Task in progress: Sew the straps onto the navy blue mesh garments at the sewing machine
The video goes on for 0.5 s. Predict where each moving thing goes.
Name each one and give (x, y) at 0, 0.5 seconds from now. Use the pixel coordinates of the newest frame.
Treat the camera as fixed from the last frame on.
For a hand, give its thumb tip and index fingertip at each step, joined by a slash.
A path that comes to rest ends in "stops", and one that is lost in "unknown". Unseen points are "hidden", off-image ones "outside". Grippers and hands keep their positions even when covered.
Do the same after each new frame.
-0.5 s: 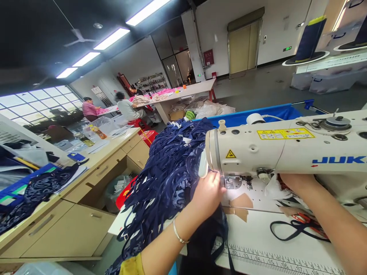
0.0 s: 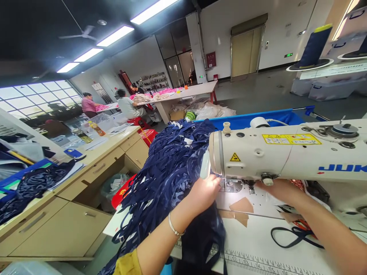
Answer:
left hand: (218, 187)/(221, 185) (230, 191)/(230, 192)

